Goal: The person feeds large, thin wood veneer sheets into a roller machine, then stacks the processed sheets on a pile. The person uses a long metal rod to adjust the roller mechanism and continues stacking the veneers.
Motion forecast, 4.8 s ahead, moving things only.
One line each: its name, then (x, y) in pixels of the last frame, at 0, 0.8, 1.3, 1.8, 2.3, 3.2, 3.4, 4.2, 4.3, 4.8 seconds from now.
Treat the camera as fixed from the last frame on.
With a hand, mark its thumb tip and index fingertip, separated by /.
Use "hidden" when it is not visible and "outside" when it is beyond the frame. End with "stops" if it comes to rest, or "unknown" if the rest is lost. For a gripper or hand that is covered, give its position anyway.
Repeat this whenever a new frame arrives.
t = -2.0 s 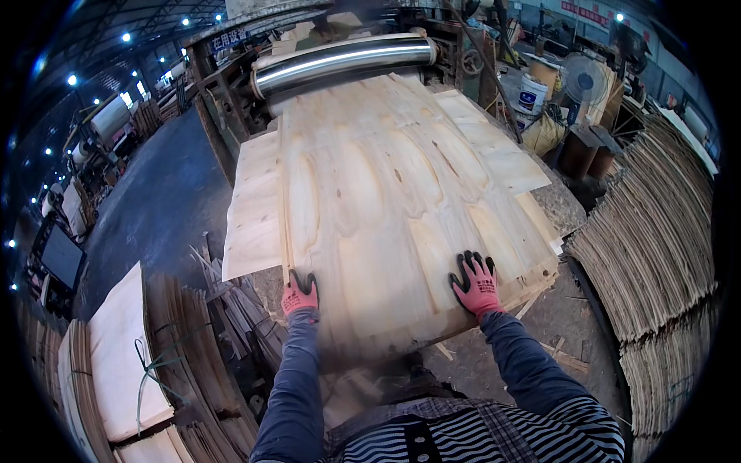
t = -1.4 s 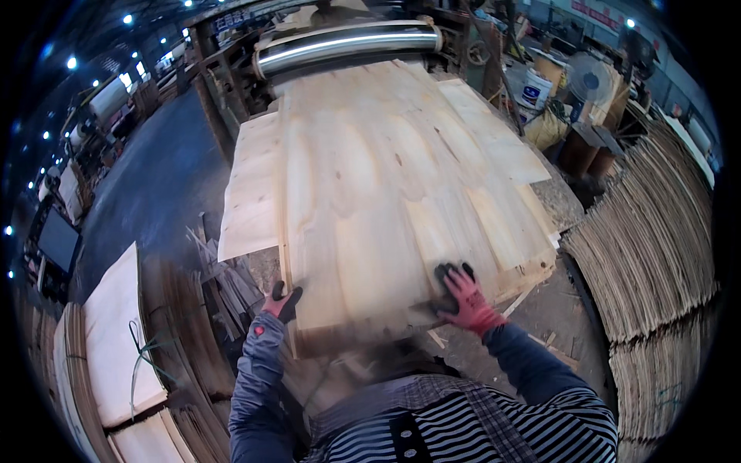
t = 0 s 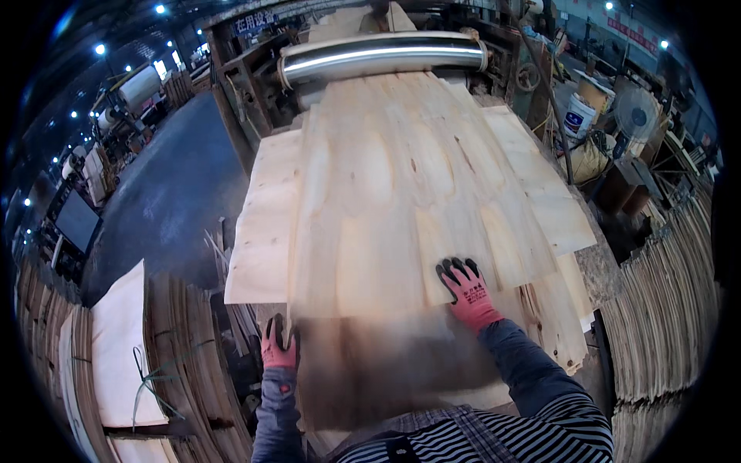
pale veneer sheet with oval grain: (405, 179) (383, 201) (391, 181) (397, 179) (390, 141) hidden hidden hidden hidden hidden
veneer sheet with two dark streaks: (417, 365) (417, 365) (417, 365) (417, 365) (417, 365) (407, 292) (373, 307) (392, 142) (383, 132) hidden
yellowish veneer sheet with dark crack: hidden hidden hidden hidden hidden (377, 279) (377, 279) (377, 279) (377, 279) (364, 318)
left hand: (297, 334)/(276, 319) (329, 395)/(304, 373) (323, 389)/(303, 374) (326, 391)/(307, 377) (323, 394)/(303, 382) (350, 402)/(362, 384) (300, 403)/(307, 377) (328, 417)/(297, 393) (326, 418)/(296, 396) (320, 418)/(299, 382)
right hand: (449, 303)/(444, 274) (459, 290)/(452, 262) (453, 298)/(448, 271) (456, 302)/(447, 273) (437, 222)/(433, 197) (460, 416)/(472, 381) (489, 424)/(492, 396) (403, 206)/(407, 181) (383, 224)/(389, 195) (455, 412)/(451, 376)

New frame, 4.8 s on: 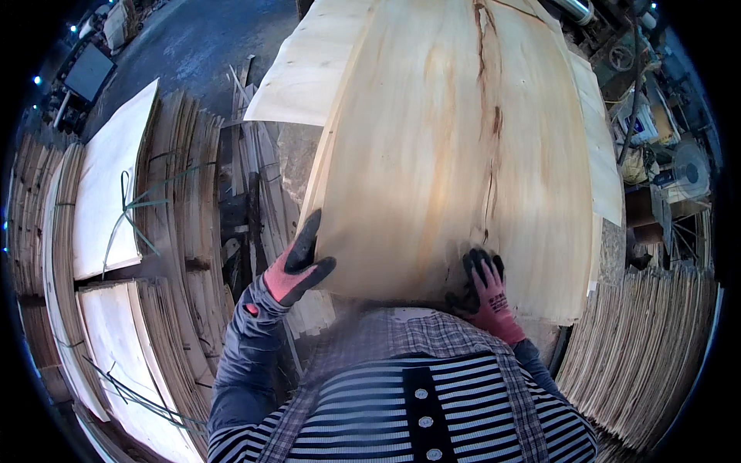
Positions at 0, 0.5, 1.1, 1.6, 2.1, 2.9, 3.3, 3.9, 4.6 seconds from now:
yellowish veneer sheet with dark crack: (452, 145) (468, 147) (492, 31) outside hidden hidden hidden hidden hidden
veneer sheet with reddish bands: hidden (328, 194) (328, 194) (469, 125) (487, 175) (478, 27) outside hidden hidden
pale veneer sheet with brown knots: hidden hidden hidden hidden (351, 184) (351, 184) (351, 184) (413, 180) (388, 169)
left hand: (334, 267)/(320, 214) (326, 269)/(308, 216) (326, 254)/(319, 231) (323, 244)/(315, 217) (427, 309)/(432, 284) (323, 263)/(293, 230) (311, 256)/(299, 224) (356, 265)/(343, 206) (330, 263)/(328, 224)
right hand: (458, 308)/(471, 266) (434, 319)/(443, 279) (455, 150)/(458, 121) (433, 200)/(446, 158) (492, 320)/(524, 295) (476, 132)/(484, 110) (441, 119)/(456, 92) (433, 317)/(459, 279) (429, 308)/(445, 263)

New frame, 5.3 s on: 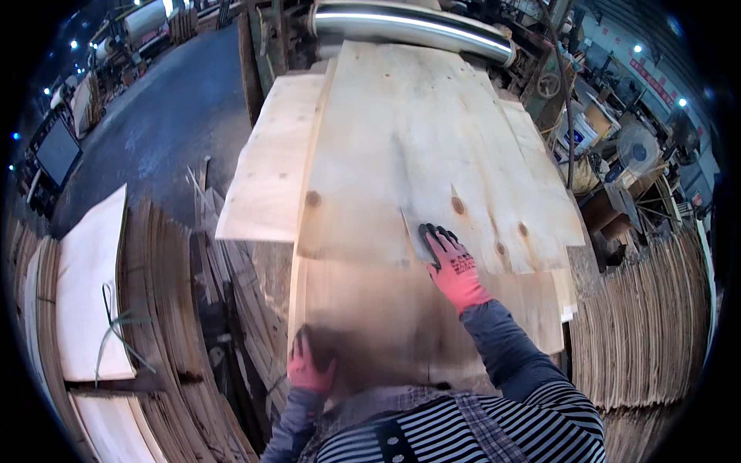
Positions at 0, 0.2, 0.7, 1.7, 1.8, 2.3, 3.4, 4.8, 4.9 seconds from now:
pale veneer sheet with brown knots: (417, 156) (421, 109) (416, 71) hidden hidden hidden hidden hidden hidden
grayish tan veneer sheet: (405, 318) (405, 318) (418, 211) (421, 130) (426, 106) (429, 71) hidden hidden hidden
tan veneer sheet with paired knots: hidden hidden hidden (406, 292) (406, 292) (421, 213) (428, 111) hidden hidden
speckled veneer sheet: hidden hidden hidden hidden hidden hidden (408, 253) (408, 144) (411, 105)
left hand: (334, 361)/(303, 328) (325, 359)/(294, 331) (321, 336)/(310, 315) (305, 356)/(282, 334) (302, 353)/(283, 330) (325, 371)/(322, 336) (302, 349)/(284, 326) (298, 355)/(278, 342) (291, 356)/(278, 339)
right hand: (430, 263)/(432, 232) (422, 198)/(425, 172) (419, 329)/(419, 294) (427, 235)/(427, 209) (427, 185)/(431, 162) (427, 380)/(425, 347) (434, 178)/(441, 155) (440, 251)/(436, 221) (424, 190)/(426, 163)

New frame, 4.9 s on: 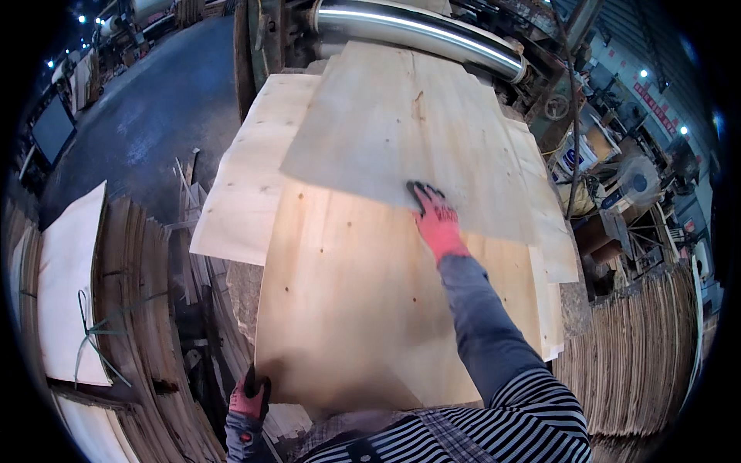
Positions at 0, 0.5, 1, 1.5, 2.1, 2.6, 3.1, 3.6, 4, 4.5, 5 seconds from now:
speckled veneer sheet: (411, 127) (409, 90) hidden hidden hidden hidden hidden hidden hidden hidden hidden
plain yellowish veneer sheet: (382, 289) (408, 251) (401, 345) (425, 155) (417, 93) (417, 93) hidden hidden hidden hidden hidden
whitish veneer sheet with dark knots: hidden hidden (268, 382) (268, 382) (410, 240) (410, 245) (438, 187) (432, 121) (412, 96) hidden hidden
whitish speckled veneer sheet: hidden hidden hidden hidden hidden hidden (373, 364) (373, 364) (408, 230) (439, 258) (489, 137)
left hand: (265, 383)/(252, 364) (292, 408)/(290, 376) outside/(337, 457) (317, 362)/(290, 331) (307, 328)/(303, 311) (271, 319)/(262, 301) (283, 319)/(283, 301) (308, 336)/(291, 303) (294, 340)/(273, 309) (282, 344)/(279, 303) (289, 334)/(273, 311)
right hand: (415, 218)/(421, 190) (393, 409)/(394, 371) (457, 443)/(464, 428) (438, 271)/(438, 240) (409, 293)/(425, 257) (374, 384)/(403, 348) (445, 352)/(458, 318) (439, 199)/(448, 173) (422, 307)/(450, 284) (398, 408)/(412, 377) (445, 265)/(455, 237)

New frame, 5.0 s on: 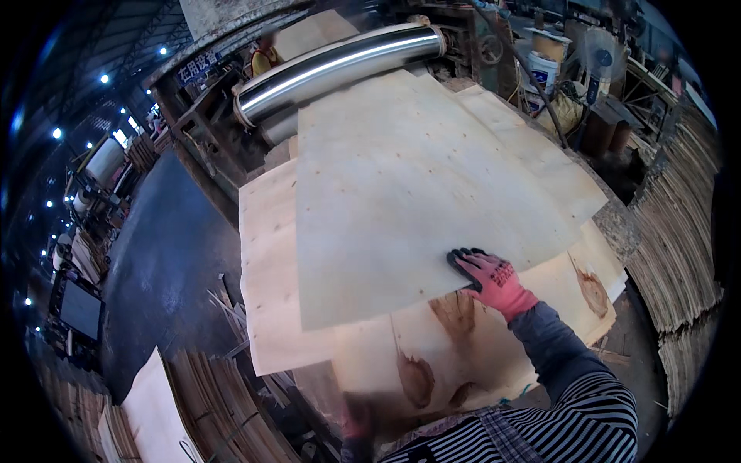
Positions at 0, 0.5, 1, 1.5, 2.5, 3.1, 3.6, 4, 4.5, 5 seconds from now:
whitish speckled veneer sheet: (411, 185) (365, 128) (365, 128) hidden hidden hidden hidden hidden hidden hidden
veneer sheet with large brown knots: (457, 341) (457, 341) (452, 275) (440, 252) (361, 138) hidden hidden hidden hidden hidden
pale veneer sheet with brown streaks: hidden hidden hidden (458, 409) (432, 280) (402, 374) (378, 197) (342, 150) (342, 150) hidden
pale veneer sheet with brown streaks: hidden hidden hidden hidden hidden (341, 361) (341, 361) (341, 361) (434, 279) (415, 239)
left hand: (368, 405)/(346, 393) (358, 408)/(343, 396) (354, 435)/(347, 414) (341, 402)/(337, 381) (350, 401)/(332, 396) (393, 423)/(380, 398) (363, 407)/(345, 398) (358, 408)/(348, 390) (389, 394)/(385, 376) (394, 394)/(371, 372)
right hand: (463, 289)/(458, 259) (423, 266)/(428, 237) (450, 419)/(451, 383) (489, 375)/(491, 344) (449, 336)/(460, 302) (534, 390)/(537, 364) (461, 288)/(450, 261) (400, 257)/(403, 221) (486, 408)/(490, 365) (485, 358)/(486, 325)

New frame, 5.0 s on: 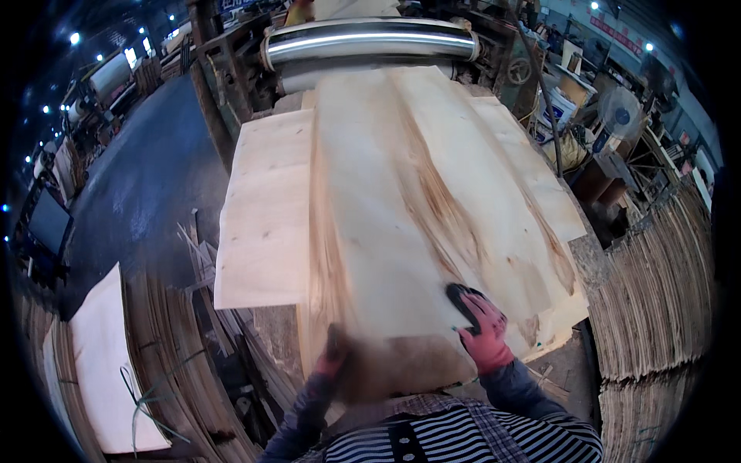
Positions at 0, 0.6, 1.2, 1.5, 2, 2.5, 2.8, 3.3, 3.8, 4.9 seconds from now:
pale veneer sheet with brown streaks: (423, 191) (393, 110) hidden hidden hidden hidden hidden hidden hidden hidden
veneer sheet with brown side grain: (405, 365) (405, 365) (392, 277) (364, 241) (392, 133) (358, 94) (358, 94) hidden hidden hidden
brown striped veneer sheet: hidden hidden (314, 324) (314, 324) (314, 324) (404, 232) (390, 280) (392, 190) (399, 124) hidden
veneer sheet with teal edge mark: hidden hidden hidden hidden hidden hidden (313, 310) (313, 310) (313, 310) (393, 238)
left hand: (352, 354)/(333, 327) (345, 355)/(326, 333) (375, 361)/(361, 323) (337, 361)/(312, 341) (317, 357)/(303, 344) (332, 355)/(335, 342) (374, 361)/(386, 337) (339, 362)/(317, 339) (316, 352)/(298, 338) (316, 362)/(305, 339)
right hand: (451, 331)/(459, 298) (381, 250)/(392, 214) (466, 394)/(476, 354) (459, 369)/(468, 328) (403, 221)/(408, 197) (430, 375)/(428, 341) (485, 381)/(493, 348) (450, 337)/(446, 304) (401, 212)/(410, 185) (485, 375)/(490, 339)

